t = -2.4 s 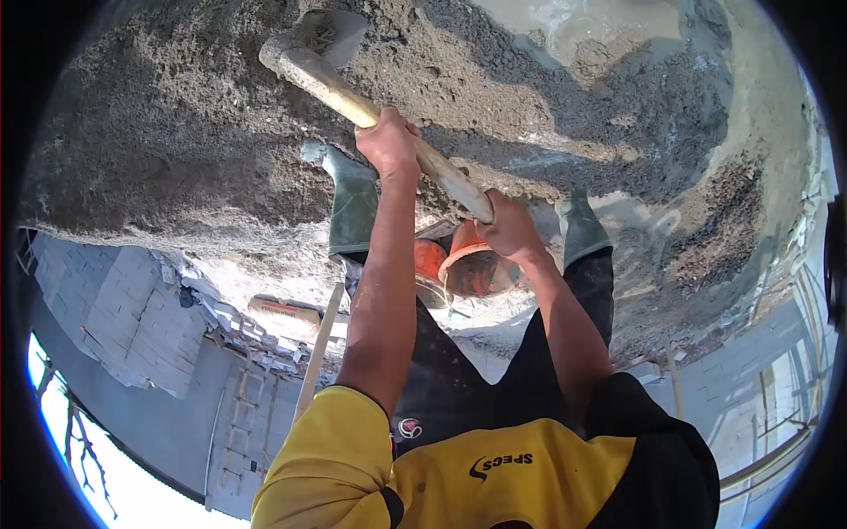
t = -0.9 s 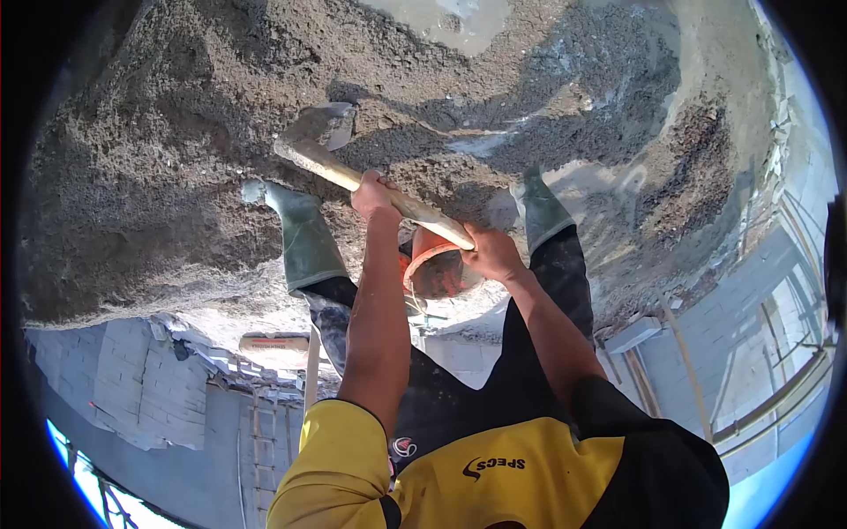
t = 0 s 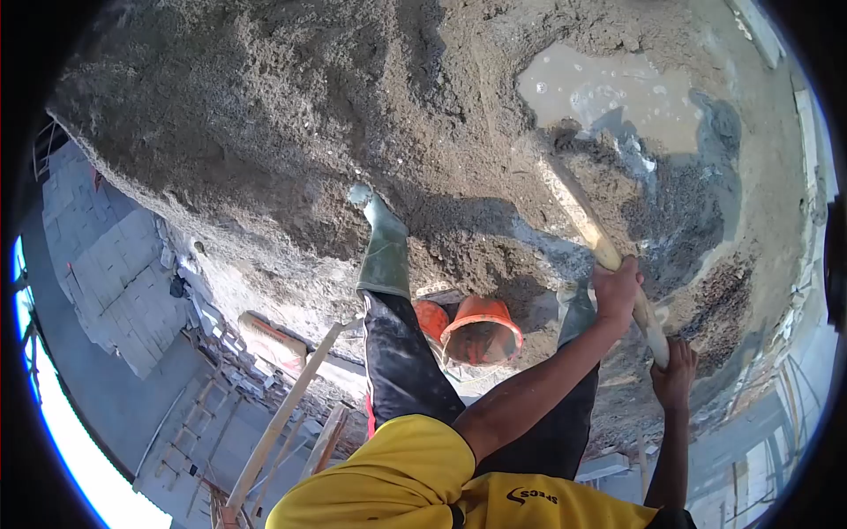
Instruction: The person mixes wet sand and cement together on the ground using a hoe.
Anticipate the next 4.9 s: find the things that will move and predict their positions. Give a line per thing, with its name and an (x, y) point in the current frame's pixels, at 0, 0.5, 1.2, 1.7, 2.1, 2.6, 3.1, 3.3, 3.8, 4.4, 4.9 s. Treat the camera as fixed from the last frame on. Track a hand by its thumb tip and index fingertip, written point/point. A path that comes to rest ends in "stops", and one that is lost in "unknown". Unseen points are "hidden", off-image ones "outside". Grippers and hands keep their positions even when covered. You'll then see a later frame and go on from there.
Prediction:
wooden-handled hoe: (592, 231) (279, 103) (526, 181) (322, 33) (412, 134) (507, 231) (686, 224) (690, 199) (407, 19) (474, 155) (632, 248)
left hand: (632, 256)/(624, 255) (297, 105)/(292, 116) (515, 156)/(523, 161) (351, 37)/(345, 41) (430, 138)/(429, 145) (503, 215)/(500, 219) (705, 229)/(702, 230) (722, 222)/(719, 223) (429, 26)/(419, 30) (490, 184)/(457, 154) (619, 215)/(617, 221)
right hand: (661, 363)/(668, 338) (326, 219)/(337, 210) (611, 261)/(608, 242) (394, 160)/(408, 143) (430, 242)/(443, 238) (544, 293)/(553, 289) (730, 336)/(738, 308) (722, 324)/(733, 297) (439, 126)/(453, 116) (477, 261)/(483, 263) (672, 335)/(669, 326)

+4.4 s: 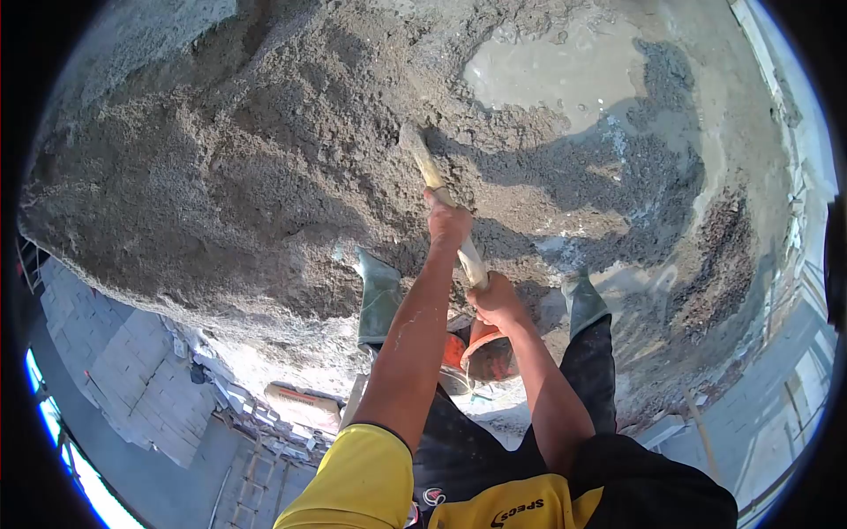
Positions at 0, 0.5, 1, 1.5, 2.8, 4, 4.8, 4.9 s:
wooden-handled hoe: (437, 188) (617, 233) (492, 120) (256, 127) (468, 76) (516, 117) (462, 202) (484, 209)
left hand: (460, 211)/(421, 190) (596, 202)/(595, 209) (533, 132)/(532, 137) (278, 141)/(258, 140) (511, 82)/(503, 86) (546, 149)/(503, 132) (481, 218)/(466, 210) (500, 212)/(495, 217)
right hand: (468, 292)/(474, 291) (680, 305)/(675, 296) (576, 275)/(576, 247) (285, 234)/(287, 224) (589, 191)/(581, 153) (566, 268)/(551, 249) (476, 281)/(479, 279) (505, 277)/(508, 274)

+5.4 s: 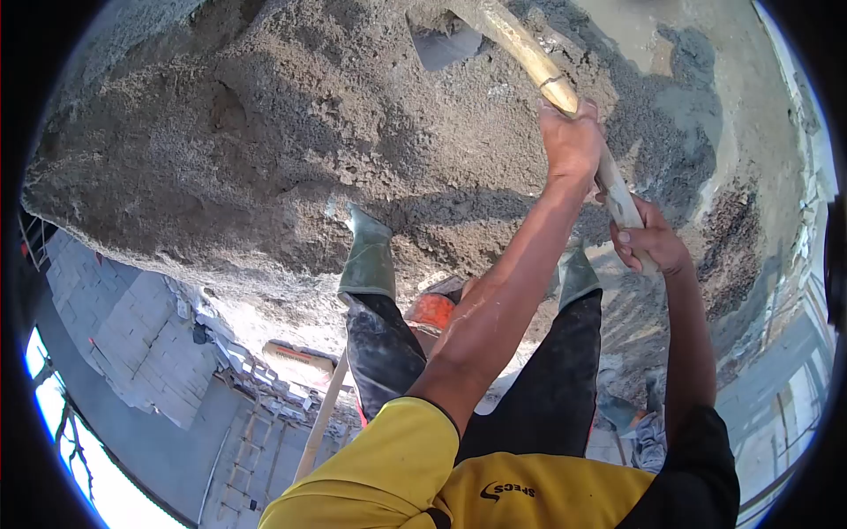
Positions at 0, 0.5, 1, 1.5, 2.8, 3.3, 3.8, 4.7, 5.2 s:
wooden-handled hoe: (549, 82) (440, 200) (557, 240) (534, 100) (390, 133) (230, 250) (337, 171) (292, 162) (420, 167)
left hand: (589, 98)/(574, 99) (460, 221)/(443, 211) (537, 204)/(545, 217) (594, 108)/(586, 117) (387, 193)/(376, 188) (240, 239)/(249, 250) (331, 141)/(332, 147) (312, 163)/(290, 165) (396, 125)/(405, 137)
right hand: (622, 237)/(601, 201) (450, 272)/(452, 274) (602, 310)/(603, 307) (639, 242)/(644, 208) (453, 308)/(461, 270) (287, 316)/(296, 307) (403, 240)/(414, 225) (331, 226)/(344, 210) (468, 240)/(477, 233)

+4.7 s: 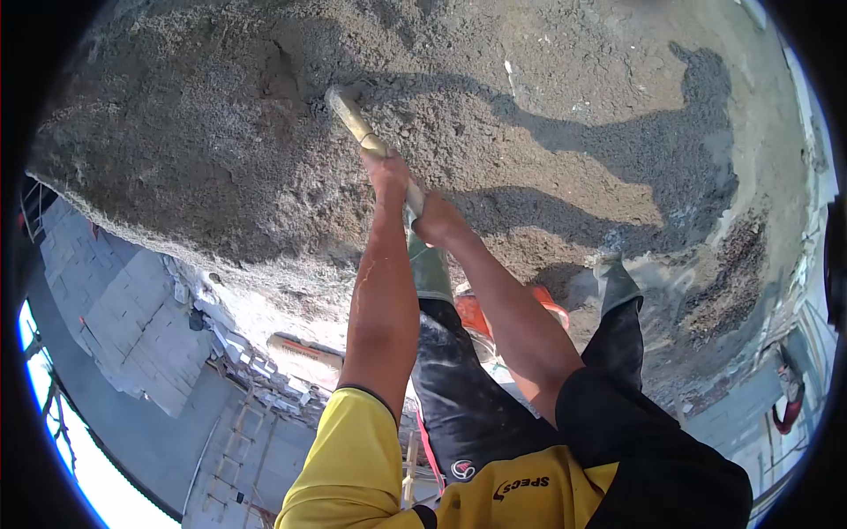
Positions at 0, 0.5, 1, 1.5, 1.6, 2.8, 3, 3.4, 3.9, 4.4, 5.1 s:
wooden-handled hoe: (369, 143) (547, 175) (625, 175) (524, 256) (530, 259) (545, 423) (487, 476) (467, 483) (482, 465) (598, 477) (737, 383)
left hand: (387, 149)/(357, 147) (504, 125)/(514, 139) (620, 98)/(617, 103) (529, 259)/(515, 263) (537, 261)/(529, 267) (503, 471)/(505, 486) (442, 513)/(444, 521) (450, 484)/(451, 492) (455, 475)/(455, 481) (596, 492)/(594, 497) (743, 399)/(741, 405)
right hand: (418, 222)/(430, 205) (609, 255)/(604, 249) (635, 271)/(638, 258) (537, 339)/(535, 338) (543, 336)/(542, 337) (598, 426)/(599, 425) (634, 435)/(633, 434) (700, 424)/(702, 413) (670, 460)/(675, 454) (675, 449)/(673, 447) (769, 383)/(770, 375)

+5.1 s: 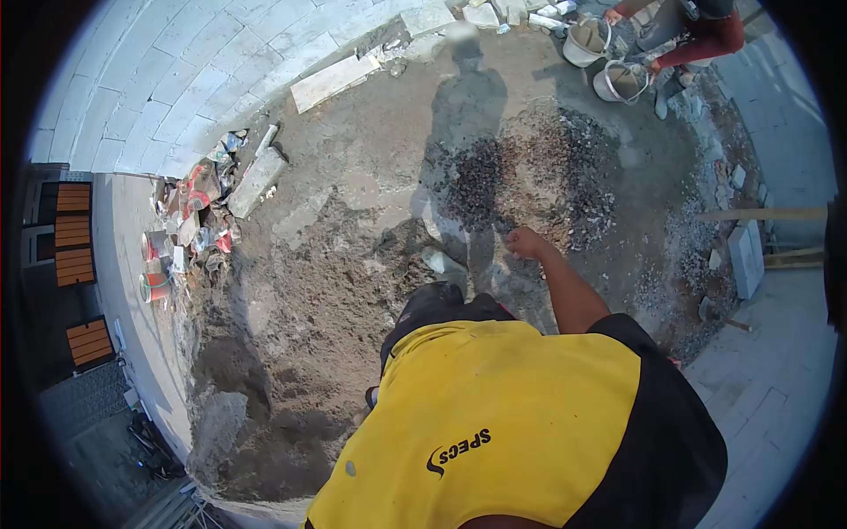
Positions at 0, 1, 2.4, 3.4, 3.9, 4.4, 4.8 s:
wooden-handled hoe: (372, 395) (416, 282) (404, 169) (293, 313) (343, 245) (349, 240) (357, 284)
left hand: (351, 411)/(353, 413) (410, 297)/(412, 292) (409, 203)/(403, 198) (282, 328)/(284, 325) (326, 251)/(328, 249) (341, 242)/(345, 238) (348, 292)/(349, 287)
right hand: (511, 249)/(509, 241) (418, 50)/(420, 50) (248, 131)/(250, 133) (301, 253)/(300, 253) (339, 184)/(336, 186) (339, 183)/(339, 183) (348, 227)/(348, 227)

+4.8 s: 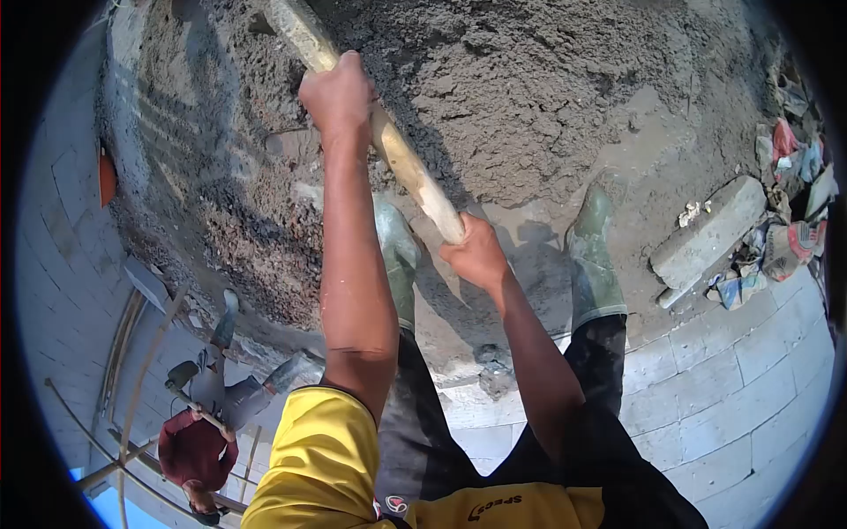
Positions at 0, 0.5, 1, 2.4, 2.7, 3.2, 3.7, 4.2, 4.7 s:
wooden-handled hoe: (347, 93) (240, 173) (414, 192) (569, 96) (512, 185) (506, 78) (672, 72) (577, 154) (732, 121)
left hand: (356, 57)/(363, 73) (241, 145)/(253, 158) (425, 197)/(418, 197) (644, 120)/(624, 109) (523, 175)/(511, 176) (543, 32)/(541, 53) (782, 177)/(775, 186) (602, 160)/(591, 164) (704, 134)/(695, 126)
right hand: (442, 245)/(451, 230) (418, 274)/(425, 250) (493, 326)/(503, 309) (524, 279)/(532, 272) (457, 344)/(462, 335) (496, 261)/(501, 251) (547, 298)/(558, 279) (457, 306)/(461, 300) (601, 173)/(591, 160)

